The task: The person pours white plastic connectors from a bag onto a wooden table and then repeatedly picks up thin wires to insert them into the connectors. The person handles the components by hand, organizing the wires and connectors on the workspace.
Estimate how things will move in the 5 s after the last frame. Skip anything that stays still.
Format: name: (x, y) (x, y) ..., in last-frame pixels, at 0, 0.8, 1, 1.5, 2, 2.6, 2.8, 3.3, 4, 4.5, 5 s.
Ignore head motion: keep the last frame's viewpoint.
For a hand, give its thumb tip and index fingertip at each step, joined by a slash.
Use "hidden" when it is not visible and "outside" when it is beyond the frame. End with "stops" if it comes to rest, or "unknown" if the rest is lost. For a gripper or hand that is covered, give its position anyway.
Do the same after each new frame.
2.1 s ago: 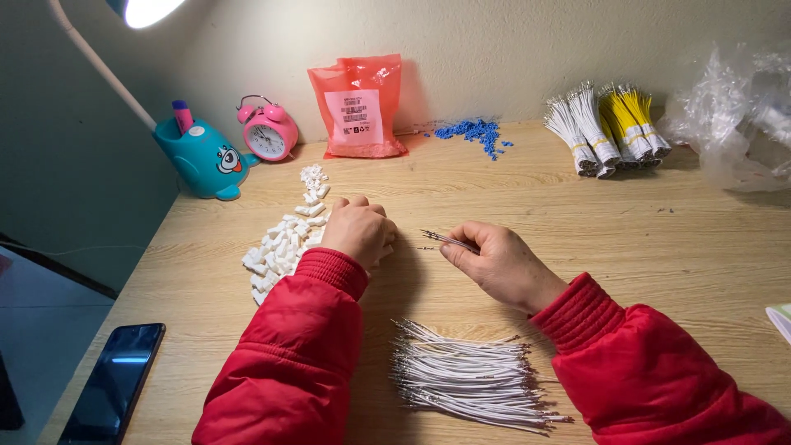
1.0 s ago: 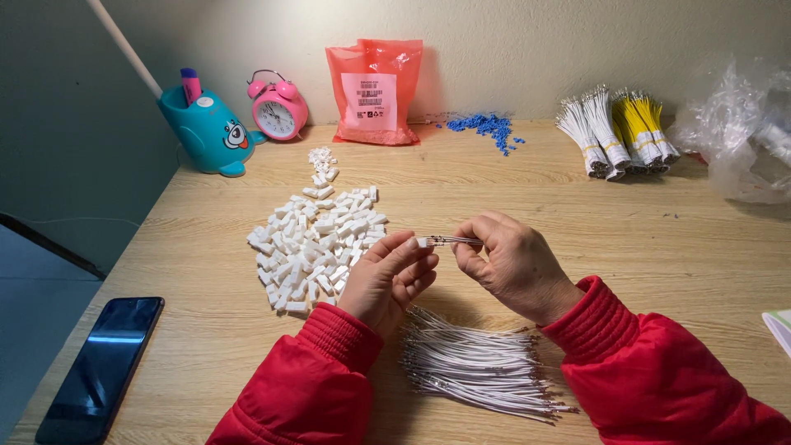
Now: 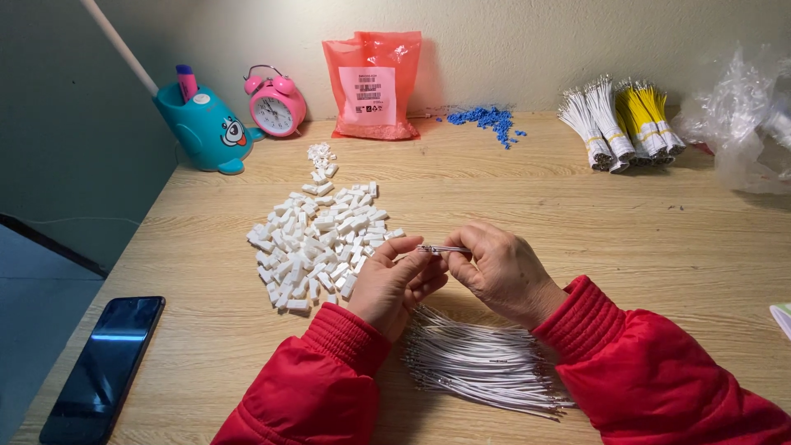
small bunch of thin white wires: (455, 250) (465, 230) (460, 237) (454, 245) (469, 232) (471, 234) (471, 237) (467, 242) stops
white plastic connector: (424, 250) (441, 242) (440, 243) (438, 245) (439, 241) stops
left hand: (427, 251)/(420, 240) (394, 245)/(401, 249) (411, 240)/(416, 233) (431, 243)/(430, 237) (423, 245)/(426, 235) (421, 253)/(413, 220) (423, 254)/(414, 220) (421, 246)/(419, 221) (420, 248)/(416, 227) stops
right hand: (446, 253)/(447, 253) (461, 228)/(450, 222) (457, 234)/(440, 230) (446, 244)/(432, 249) (455, 245)/(447, 239) (462, 247)/(454, 244) (459, 249)/(453, 247) (457, 250)/(452, 248) (456, 254)/(456, 254) (460, 254)/(454, 248) (458, 255)/(449, 250)

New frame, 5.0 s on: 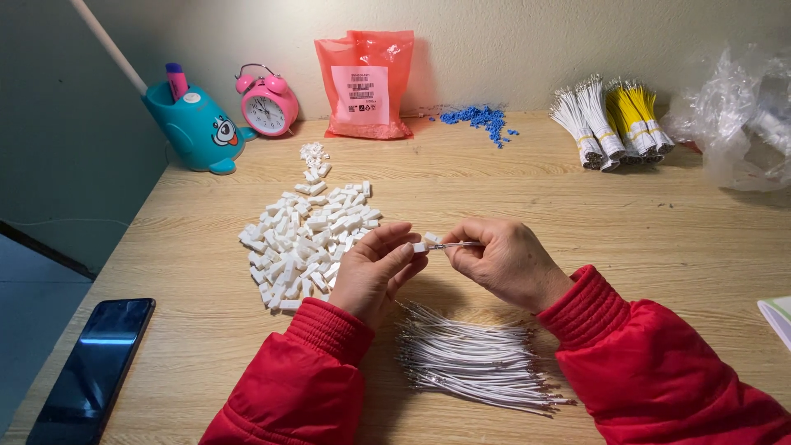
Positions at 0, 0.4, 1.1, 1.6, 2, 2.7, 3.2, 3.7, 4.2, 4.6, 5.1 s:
small bunch of thin white wires: (463, 245) (460, 244) (457, 247) (469, 227) (479, 231) (521, 175) (470, 242) (466, 249) (464, 250) (476, 249) (473, 245)
white plastic connector: (433, 239) (431, 238) (435, 239) (441, 224) (443, 226) (444, 221) (445, 220) (435, 226) stops
white plastic connector: (419, 247) (424, 249) (431, 250) (444, 232) (446, 240) (445, 236) (445, 232) (428, 238) stops
left hand: (412, 247)/(408, 226) (414, 247)/(409, 231) (363, 233)/(366, 217) (378, 260)/(375, 253) (376, 259)/(379, 249) (439, 239)/(441, 240) (438, 248)/(433, 233) (439, 251)/(439, 249) (440, 253)/(439, 251) (437, 256)/(438, 247) (415, 249)/(422, 232)
right hand: (454, 255)/(445, 249) (442, 250)/(436, 247) (455, 247)/(444, 245) (467, 224)/(458, 216) (474, 233)/(467, 237) (504, 180)/(494, 191) (451, 251)/(455, 256) (451, 259)/(444, 260) (451, 261)/(445, 260) (461, 259)/(456, 249) (466, 258)/(462, 253)

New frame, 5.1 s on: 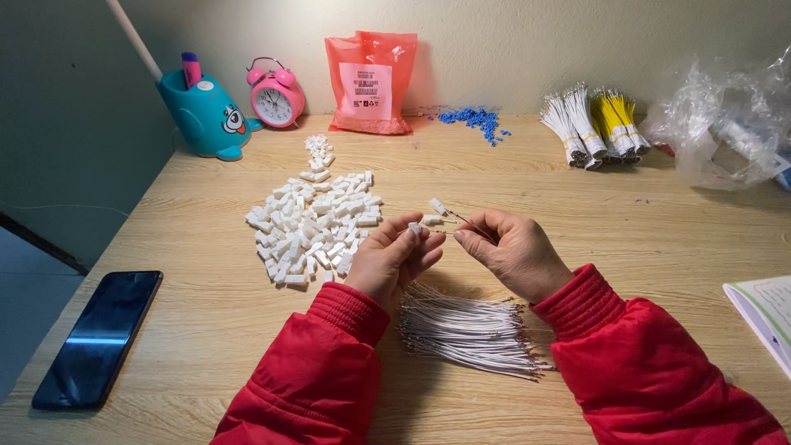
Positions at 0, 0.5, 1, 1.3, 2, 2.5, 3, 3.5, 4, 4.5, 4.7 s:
small bunch of thin white wires: (470, 226) (473, 230) (475, 234) (470, 239) (461, 240) (464, 224) (467, 230) (464, 232) (463, 233) (466, 238) (468, 240)
white plastic connector: (415, 229) (422, 231) (433, 237) (433, 242) (435, 242) (448, 227) stops
white plastic connector: hidden hidden hidden hidden hidden hidden hidden (408, 233) (415, 233) (423, 238) (426, 241)
left hand: (415, 230)/(422, 216) (416, 229)/(417, 220) (422, 235)/(428, 224) (425, 235)/(434, 227) (426, 236)/(431, 230) (366, 232)/(365, 219) (372, 240)/(365, 240) (424, 240)/(412, 217) (412, 227)/(411, 220) (420, 231)/(415, 228) (423, 234)/(418, 232)
right hand: (463, 238)/(459, 234) (462, 244)/(461, 242) (457, 239)/(457, 237) (454, 244)/(452, 242) (452, 246)/(449, 244) (467, 226)/(460, 223) (465, 219)/(460, 211) (458, 237)/(452, 232) (457, 243)/(451, 243) (454, 247)/(452, 247) (452, 247)/(452, 247)

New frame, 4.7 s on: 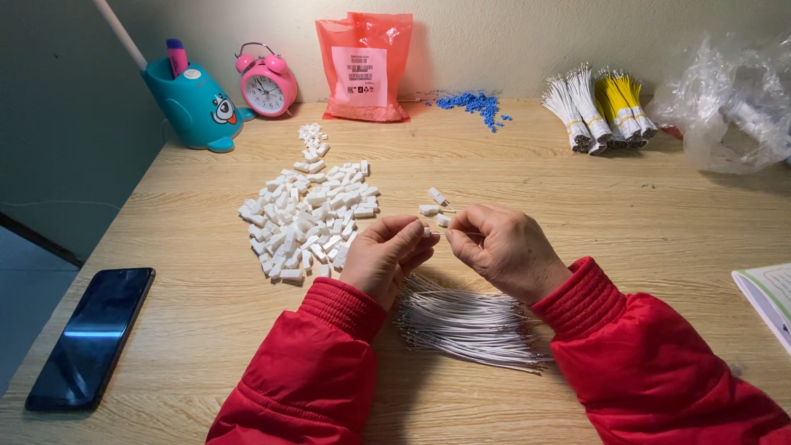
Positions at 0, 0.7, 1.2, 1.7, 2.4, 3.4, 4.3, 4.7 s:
small bunch of thin white wires: (467, 231) (467, 228) (469, 219) (486, 201) stops
white plastic connector: (425, 231) (430, 234) (440, 222) stops
small bunch of thin white wires: hidden hidden hidden hidden (436, 252) (459, 236) (430, 253) (448, 230)
left hand: (422, 224)/(417, 222) (429, 227)/(421, 226) (422, 234)/(413, 215) (402, 256)/(422, 229) (406, 222)/(415, 224) (482, 327)/(473, 316) (409, 206)/(437, 201) (438, 232)/(435, 222)
right hand: (451, 237)/(452, 237) (443, 238)/(445, 239) (460, 219)/(459, 220) (442, 291)/(449, 287) (458, 259)/(452, 267) (466, 240)/(472, 252) (440, 257)/(444, 269) (448, 237)/(438, 242)

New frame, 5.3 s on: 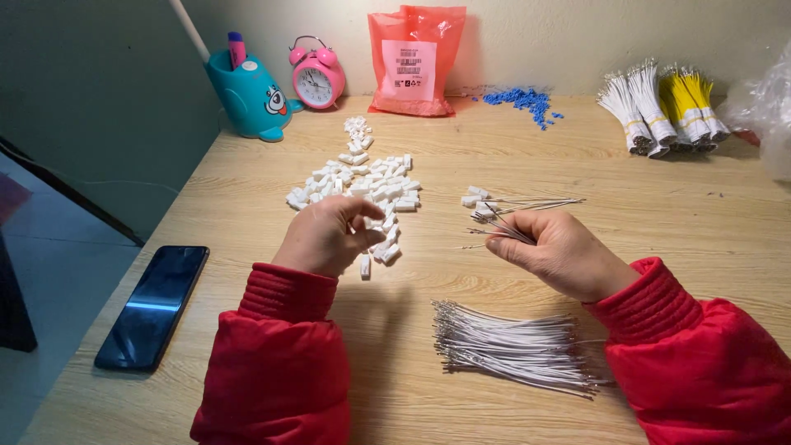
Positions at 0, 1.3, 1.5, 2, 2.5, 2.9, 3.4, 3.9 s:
left hand: (381, 234)/(384, 214) (461, 247)/(460, 231) (461, 245)/(459, 230) (463, 247)/(463, 230) (463, 246)/(465, 228) (464, 246)/(463, 227) (459, 238)/(462, 222) (464, 237)/(461, 218)
right hand: (493, 243)/(488, 244) (494, 237)/(492, 232) (496, 235)/(492, 230) (495, 236)/(490, 231) (496, 239)/(492, 236) (498, 239)/(491, 240) stops

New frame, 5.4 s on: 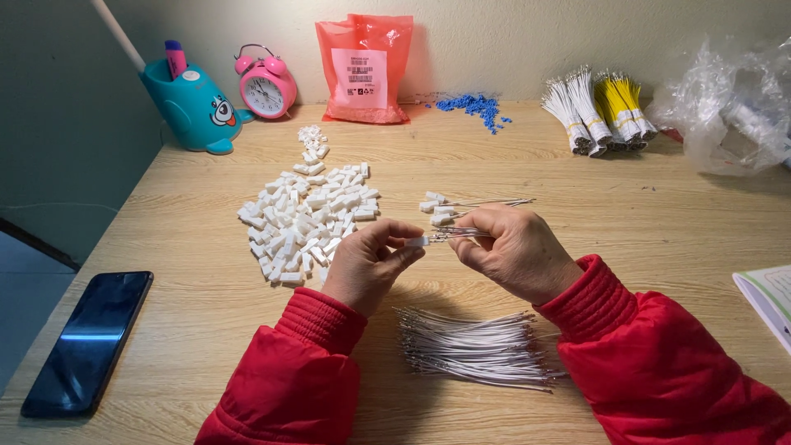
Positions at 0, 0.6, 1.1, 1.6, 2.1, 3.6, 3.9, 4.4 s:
small bunch of thin white wires: (467, 232) (460, 238) (449, 234) (480, 199) (463, 216) (460, 238) (458, 240) (447, 247)
white plastic connector: (418, 241) (425, 245) (422, 240) (437, 240) stops
white plastic connector: hidden hidden hidden hidden (394, 239) (423, 245) stops
left hand: (423, 246)/(421, 230) (430, 253)/(428, 233) (401, 250)/(400, 216) (355, 253)/(347, 240) (388, 244)/(383, 239) (416, 239)/(424, 234) (417, 240)/(424, 237) (423, 240)/(428, 238)
right hand: (458, 242)/(448, 234) (447, 247)/(442, 244) (446, 237)/(437, 237) (477, 202)/(471, 201) (458, 224)/(461, 243) (454, 244)/(452, 241) (453, 243)/(453, 245) (445, 253)/(443, 252)

